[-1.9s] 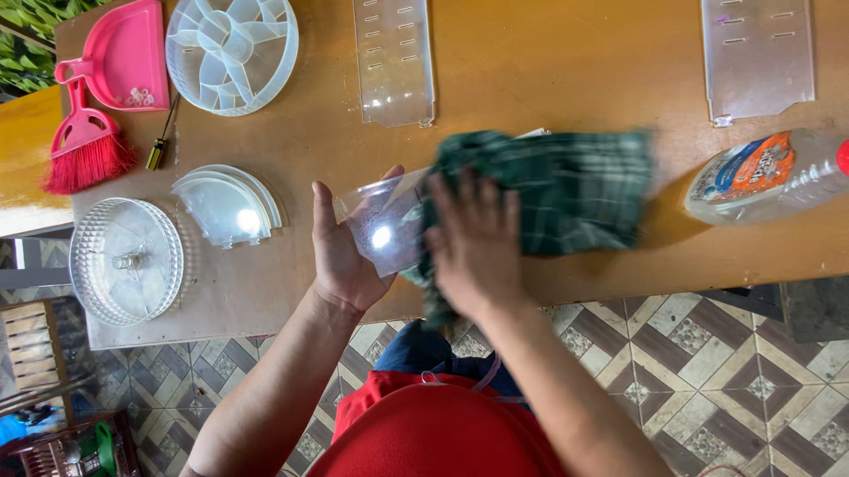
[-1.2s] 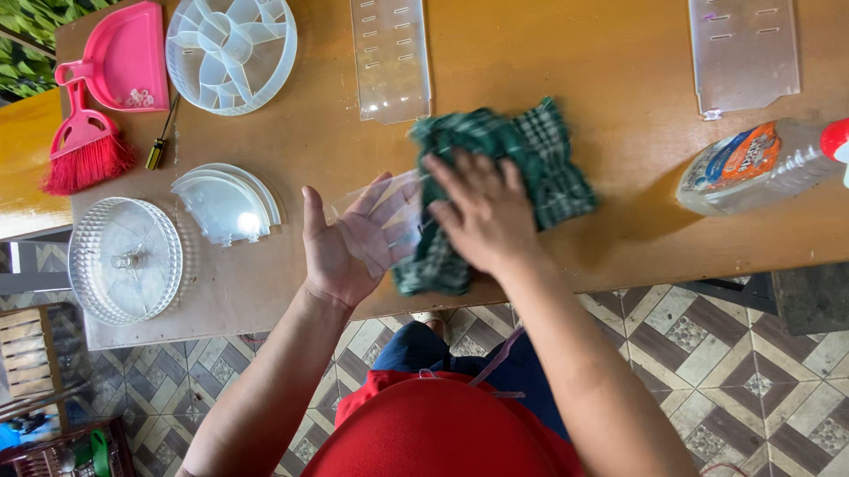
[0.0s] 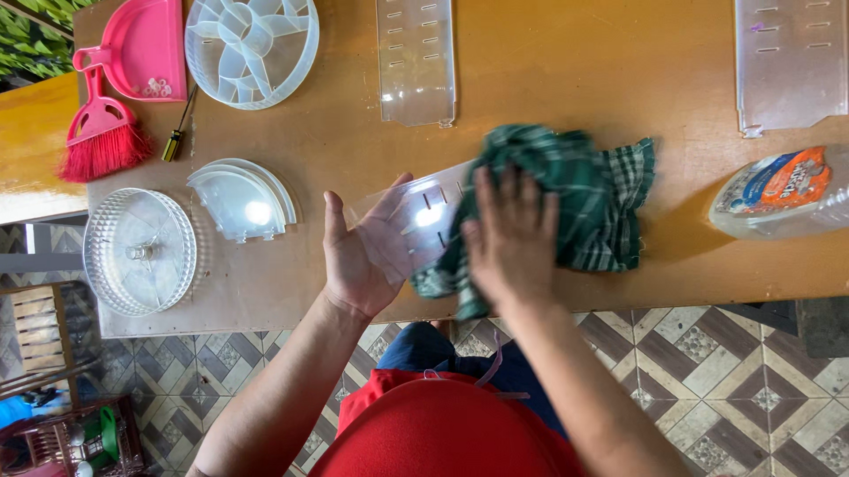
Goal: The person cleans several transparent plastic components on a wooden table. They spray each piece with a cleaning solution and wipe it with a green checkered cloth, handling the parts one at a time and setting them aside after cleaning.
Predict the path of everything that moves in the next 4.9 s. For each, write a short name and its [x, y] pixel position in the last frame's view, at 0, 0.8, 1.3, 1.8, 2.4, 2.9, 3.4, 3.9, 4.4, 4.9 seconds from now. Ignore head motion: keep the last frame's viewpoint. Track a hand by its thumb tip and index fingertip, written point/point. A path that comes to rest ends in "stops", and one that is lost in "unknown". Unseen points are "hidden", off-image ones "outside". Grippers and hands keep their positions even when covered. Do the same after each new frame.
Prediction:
green checkered cloth: [550, 205] [574, 168] [546, 188] [537, 191] [559, 130] [553, 116] [560, 104] [566, 103] [532, 129] [561, 123]
clear slotted plastic panel: [454, 209] [469, 204] [454, 202] [453, 206] [470, 200] [468, 184] [463, 181] [461, 161] [480, 150] [423, 179]
left hand: [322, 194]/[416, 180] [350, 192]/[418, 181] [310, 200]/[402, 190] [314, 197]/[406, 193] [424, 245]/[435, 206] [419, 227]/[429, 207] [424, 223]/[433, 202] [414, 221]/[424, 189] [305, 259]/[418, 200] [401, 202]/[397, 184]
right hand: [465, 218]/[480, 166] [519, 169]/[525, 123] [493, 186]/[503, 141] [481, 179]/[485, 135] [487, 175]/[479, 119] [477, 185]/[468, 147] [478, 175]/[466, 143] [540, 101]/[533, 64] [547, 109]/[558, 82] [619, 101]/[599, 77]

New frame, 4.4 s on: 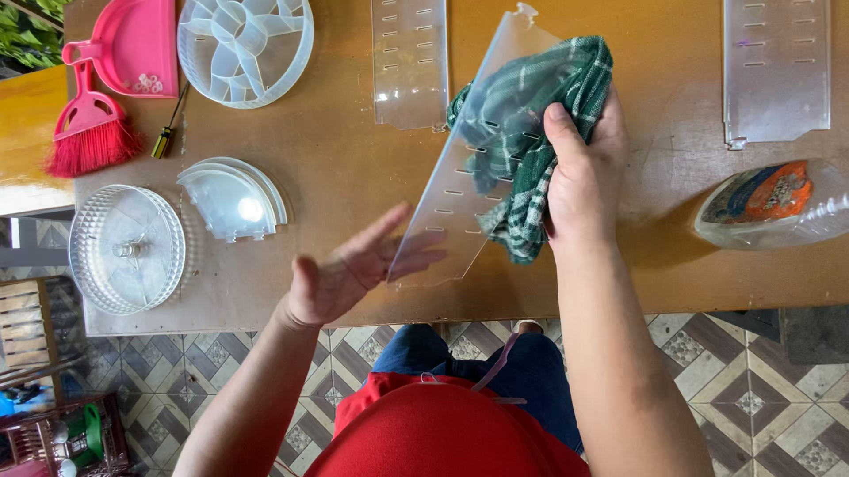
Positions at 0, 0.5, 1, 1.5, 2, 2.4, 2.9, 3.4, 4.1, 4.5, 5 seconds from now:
green checkered cloth: [533, 133] [560, 129] [429, 160] [434, 222] [434, 181] [423, 213] [422, 213] [499, 199] [486, 151] [487, 158] [525, 180]
clear slotted plastic panel: [480, 152] [422, 179] [367, 124] [375, 113] [405, 140] [366, 104] [265, 105] [345, 114] [420, 199] [423, 196] [455, 231]
left hand: [300, 259]/[416, 201] [399, 203]/[395, 184] [364, 174]/[348, 165] [366, 166]/[346, 142] [389, 195]/[380, 175] [362, 171]/[343, 155] [261, 128]/[256, 119] [328, 148]/[311, 131] [384, 229]/[377, 216] [380, 229]/[375, 213] [455, 229]/[486, 212]
right hand: [549, 113]/[560, 85] [622, 108]/[602, 83] [460, 161]/[441, 136] [453, 179]/[428, 161] [467, 159]/[434, 152] [446, 211]/[424, 187] [456, 203]/[443, 179] [574, 170]/[550, 143] [469, 178]/[470, 148] [494, 169]/[500, 148] [441, 269]/[443, 238]

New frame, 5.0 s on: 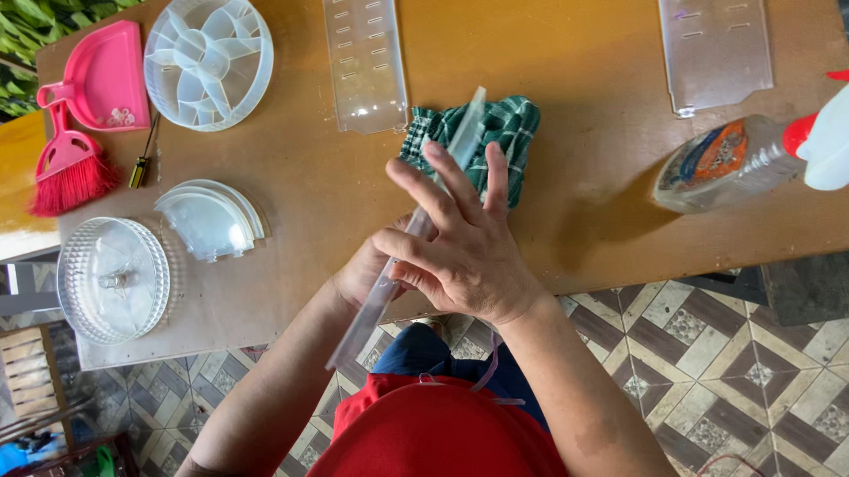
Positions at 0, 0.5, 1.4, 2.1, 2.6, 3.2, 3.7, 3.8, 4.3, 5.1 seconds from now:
green checkered cloth: [475, 148] [475, 148] [475, 148] [475, 148] [475, 148] [475, 148] [475, 148] [475, 148] [525, 200] [459, 213]
spray bottle with orange label: [743, 159] [743, 159] [556, 280] [672, 206] [606, 251] [805, 162] [733, 162] stops
clear slotted plastic panel: [411, 232] [528, 175] [543, 111] [520, 124] [543, 118] [503, 92] [384, 131] [367, 139] [427, 205] [443, 207]
left hand: [414, 230]/[447, 211] [378, 182]/[428, 162] [399, 116]/[471, 104] [364, 129]/[444, 120] [389, 127]/[466, 115] [366, 161]/[414, 126] [256, 189]/[316, 158] [244, 193]/[308, 164] [307, 209]/[374, 199] [310, 211]/[383, 207]
right hand: [394, 268]/[394, 239] [537, 207]/[563, 179] [556, 291]/[554, 238] [689, 208]/[692, 178] [634, 251]/[630, 223] [833, 137]/outside [647, 228]/[609, 233] [552, 215]/[559, 241] [452, 231]/[473, 222] [391, 258]/[393, 221]

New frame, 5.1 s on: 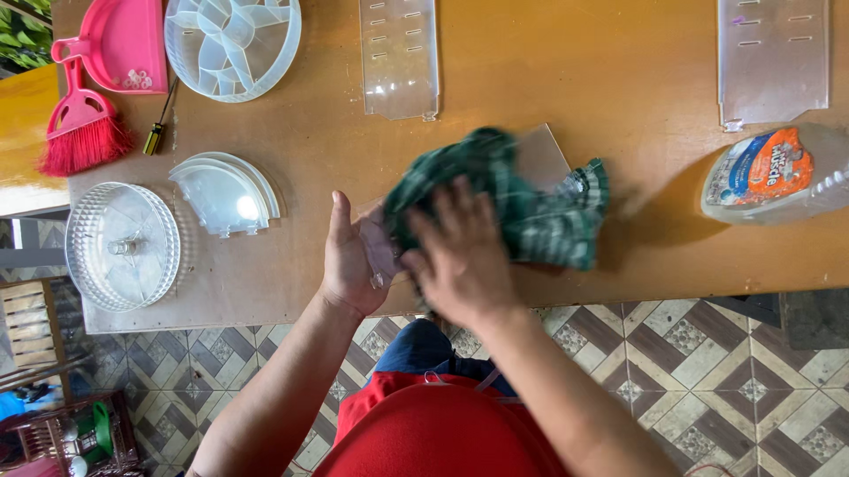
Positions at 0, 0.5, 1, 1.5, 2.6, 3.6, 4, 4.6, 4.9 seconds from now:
green checkered cloth: [484, 205] [457, 223] [447, 216] [450, 208] [569, 204] [457, 209] [466, 228] [467, 219] [422, 219]
clear slotted plastic panel: [471, 199] [477, 193] [466, 190] [462, 189] [456, 207] [473, 198] [480, 194] [420, 232] [449, 197]
left hand: [332, 195]/[407, 194] [330, 197]/[409, 195] [313, 196]/[404, 190] [310, 200]/[405, 196] [313, 208]/[392, 200] [286, 230]/[386, 206] [296, 251]/[389, 220] [287, 258]/[381, 224] [286, 240]/[372, 210]
right hand: [415, 249]/[420, 211] [390, 267]/[385, 230] [387, 263]/[378, 225] [386, 257]/[374, 223] [489, 216]/[502, 176] [395, 277]/[387, 238] [413, 288]/[403, 246] [431, 255]/[418, 216] [376, 296]/[363, 259]

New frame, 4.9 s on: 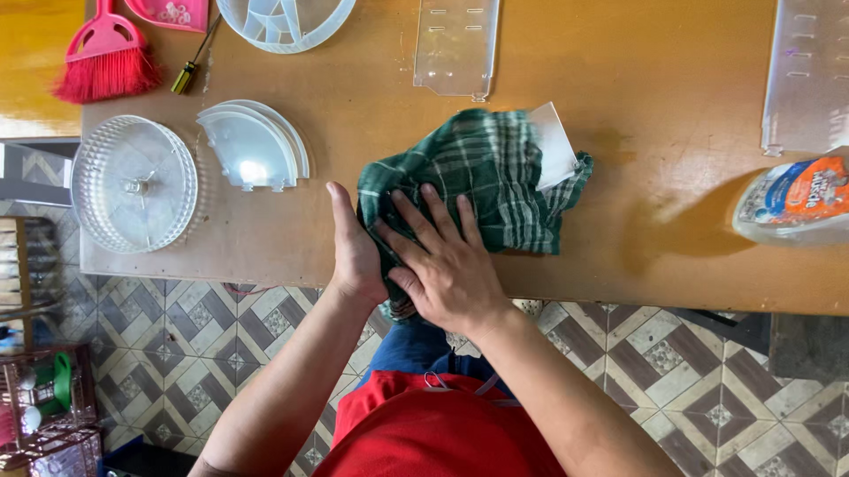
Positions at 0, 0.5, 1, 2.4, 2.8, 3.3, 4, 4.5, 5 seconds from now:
green checkered cloth: [464, 192] [489, 187] [520, 179] [458, 196] [562, 147] [562, 116] stops
spray bottle with orange label: [803, 199] [803, 199] [803, 199] [803, 199] [803, 199] [803, 199] outside outside outside
clear slotted plastic panel: [497, 172] [432, 199] [462, 200] outside outside outside [641, 99] stops
clear slotted plastic panel with purple mark: [816, 64] [816, 64] [816, 64] [816, 64] [816, 64] [816, 64] [816, 64] outside outside
left hand: [324, 188]/[413, 175] [316, 176]/[405, 176] [380, 219]/[418, 197] [459, 140]/[451, 85] [409, 36]/outside [443, 38]/[418, 6] [816, 90]/[847, 47] outside [848, 194]/[848, 82]
right hand: [406, 262]/[399, 221] [421, 227]/[416, 184] [461, 185]/[468, 135] [538, 101]/[518, 71] [609, 133]/[655, 113] [597, 151]/[652, 98] outside outside outside

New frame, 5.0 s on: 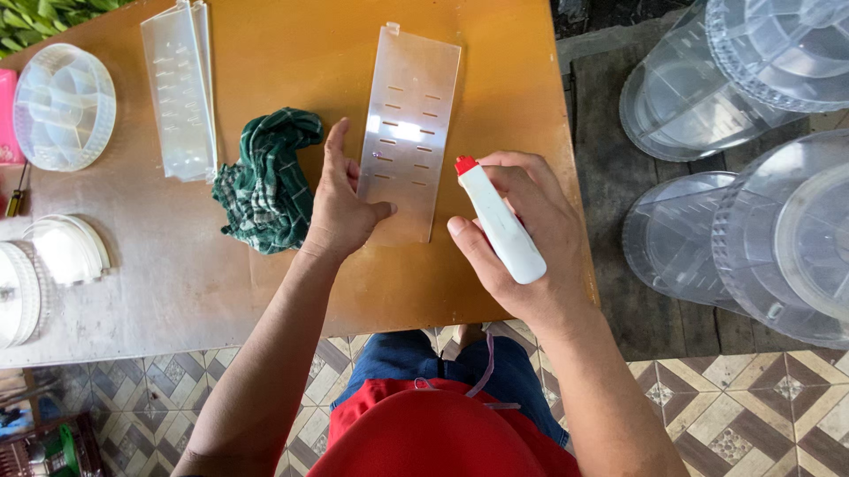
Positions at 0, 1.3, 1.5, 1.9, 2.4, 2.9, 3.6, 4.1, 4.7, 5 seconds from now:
green checkered cloth: [268, 182] [268, 182] [268, 182] [268, 182] [268, 182] [268, 182] [268, 182] [287, 203] [259, 275] [309, 256]
spray bottle with orange label: [504, 232] [249, 444] [263, 447] [387, 414] [364, 435] [356, 258] [363, 215] stops
clear slotted plastic panel with purple mark: [407, 135] [225, 312] [232, 318] [270, 315] [291, 310] [161, 330] [78, 321] [123, 295] [160, 287] [171, 282]
left hand: [391, 212]/[341, 129] [53, 346]/[147, 298] [67, 351]/[155, 306] [109, 355]/[183, 315] [140, 375]/[204, 326] [61, 413]/[99, 356] outside/[36, 352] [19, 353]/[86, 311] [43, 323]/[116, 291] [60, 310]/[139, 276]
right hand: [457, 222]/[474, 180] [196, 444]/[183, 416] [219, 450]/[206, 423] [358, 411]/[345, 390] [335, 447]/[319, 415] [338, 261]/[341, 225] [218, 277]/[235, 259] [186, 236]/[185, 227] [146, 336]/[129, 307] [164, 287]/[156, 258]

